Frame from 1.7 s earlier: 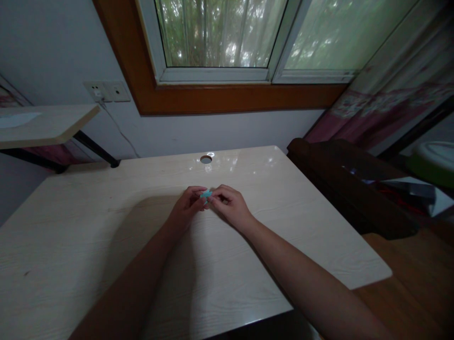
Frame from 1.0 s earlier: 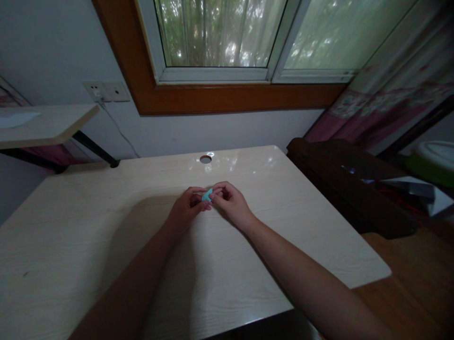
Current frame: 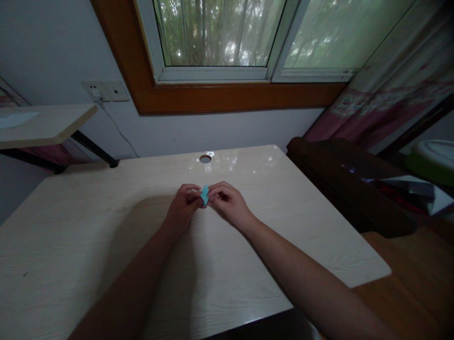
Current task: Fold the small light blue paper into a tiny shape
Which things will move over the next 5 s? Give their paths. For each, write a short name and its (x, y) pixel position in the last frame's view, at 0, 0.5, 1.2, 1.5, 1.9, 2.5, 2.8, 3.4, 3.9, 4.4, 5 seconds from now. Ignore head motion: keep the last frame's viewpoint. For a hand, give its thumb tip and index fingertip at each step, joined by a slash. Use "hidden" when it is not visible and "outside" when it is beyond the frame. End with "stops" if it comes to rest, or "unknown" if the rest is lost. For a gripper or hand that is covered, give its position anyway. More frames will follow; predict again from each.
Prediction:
left hand: (206, 200)/(199, 190) (206, 201)/(200, 196) (204, 198)/(201, 195) (204, 197)/(199, 192) (205, 198)/(199, 191) (203, 197)/(200, 194) (203, 196)/(200, 194) (200, 197)/(202, 196) stops
right hand: (210, 198)/(209, 198) (211, 198)/(209, 198) (211, 196)/(211, 194) (212, 193)/(212, 193) (214, 191)/(215, 193) (212, 196)/(209, 196) (213, 193)/(212, 189) (211, 197)/(212, 193) (216, 193)/(212, 194) (214, 194)/(215, 199) (214, 193)/(216, 194)

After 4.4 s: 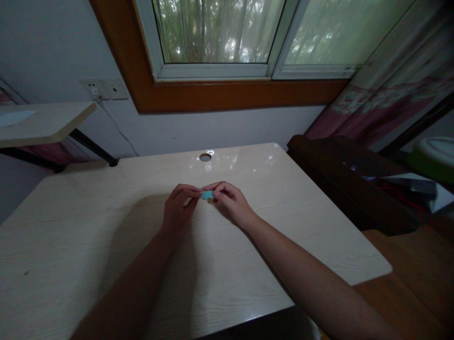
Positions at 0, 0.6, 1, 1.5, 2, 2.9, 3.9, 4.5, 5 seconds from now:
left hand: (199, 195)/(201, 197) (199, 195)/(202, 197) (201, 195)/(200, 194) (205, 197)/(202, 197) (208, 200)/(206, 203) (204, 196)/(203, 197) stops
right hand: (214, 193)/(216, 197) (215, 191)/(217, 192) (215, 190)/(216, 181) (214, 189)/(215, 185) (214, 190)/(215, 185) (213, 191)/(213, 188) (211, 195)/(211, 196) (205, 204)/(208, 191) (213, 192)/(213, 191)

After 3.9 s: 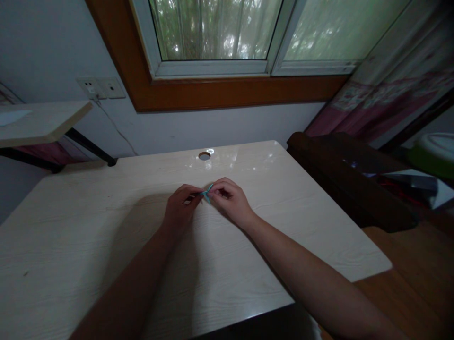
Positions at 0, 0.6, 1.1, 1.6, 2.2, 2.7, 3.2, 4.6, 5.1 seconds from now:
right hand: (210, 194)/(210, 194) (204, 203)/(207, 190) (212, 191)/(212, 190) (215, 187)/(214, 182) (209, 195)/(211, 180) (214, 189)/(213, 180) (217, 186)/(218, 177) (216, 189)/(213, 186) (212, 190)/(211, 188)

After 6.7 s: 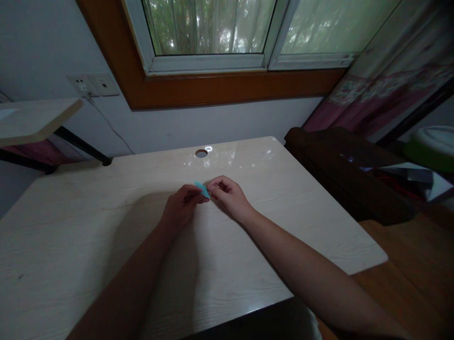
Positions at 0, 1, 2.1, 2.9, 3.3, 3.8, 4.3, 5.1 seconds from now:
small light blue folded paper: (203, 189) (202, 190) (201, 193) (198, 194) (197, 195) (198, 200) (198, 204) (205, 186)
left hand: (202, 197)/(200, 194) (205, 200)/(198, 186) (199, 193)/(200, 188) (194, 191)/(195, 187) (194, 190)/(194, 185) (198, 194)/(200, 189) (198, 193)/(199, 186) (202, 195)/(201, 198)
right hand: (208, 188)/(211, 189) (207, 193)/(208, 190) (205, 194)/(207, 191) (204, 200)/(198, 194) (204, 202)/(199, 195) (204, 201)/(199, 197) (203, 202)/(199, 201) (206, 191)/(206, 193)

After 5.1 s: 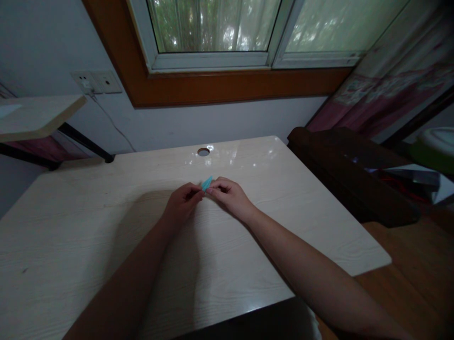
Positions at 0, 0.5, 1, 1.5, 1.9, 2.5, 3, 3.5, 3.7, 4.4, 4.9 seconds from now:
small light blue folded paper: (207, 184) (208, 187) (206, 187) (200, 188) (202, 186) (202, 189) stops
left hand: (204, 193)/(202, 196) (203, 193)/(202, 197) (201, 191)/(200, 192) (195, 186)/(193, 182) (192, 184)/(195, 189) (196, 188)/(195, 191) (196, 188)/(196, 191) (195, 187)/(194, 190) (195, 187)/(194, 188) (202, 195)/(202, 194) (204, 197)/(200, 196)

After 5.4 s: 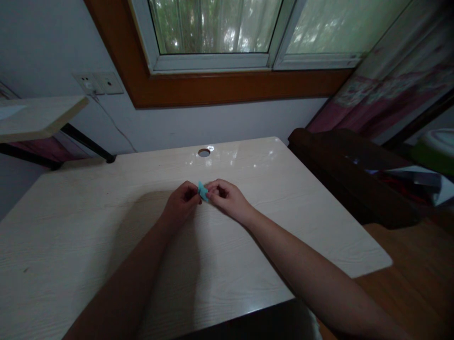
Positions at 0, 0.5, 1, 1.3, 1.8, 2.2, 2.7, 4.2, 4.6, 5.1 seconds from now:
left hand: (202, 196)/(198, 196) (206, 199)/(203, 199) (206, 198)/(205, 201) (205, 197)/(204, 200) (205, 194)/(201, 191) (205, 196)/(203, 193) (204, 193)/(202, 190) (202, 194)/(203, 185) (205, 198)/(206, 189) (203, 192)/(201, 194)
right hand: (208, 195)/(207, 192) (207, 196)/(211, 195) (207, 199)/(214, 195) (206, 196)/(209, 194) (209, 192)/(210, 189) (208, 194)/(209, 190) (210, 190)/(212, 184) (211, 188)/(213, 184) (210, 189)/(213, 187) (208, 191)/(208, 188)

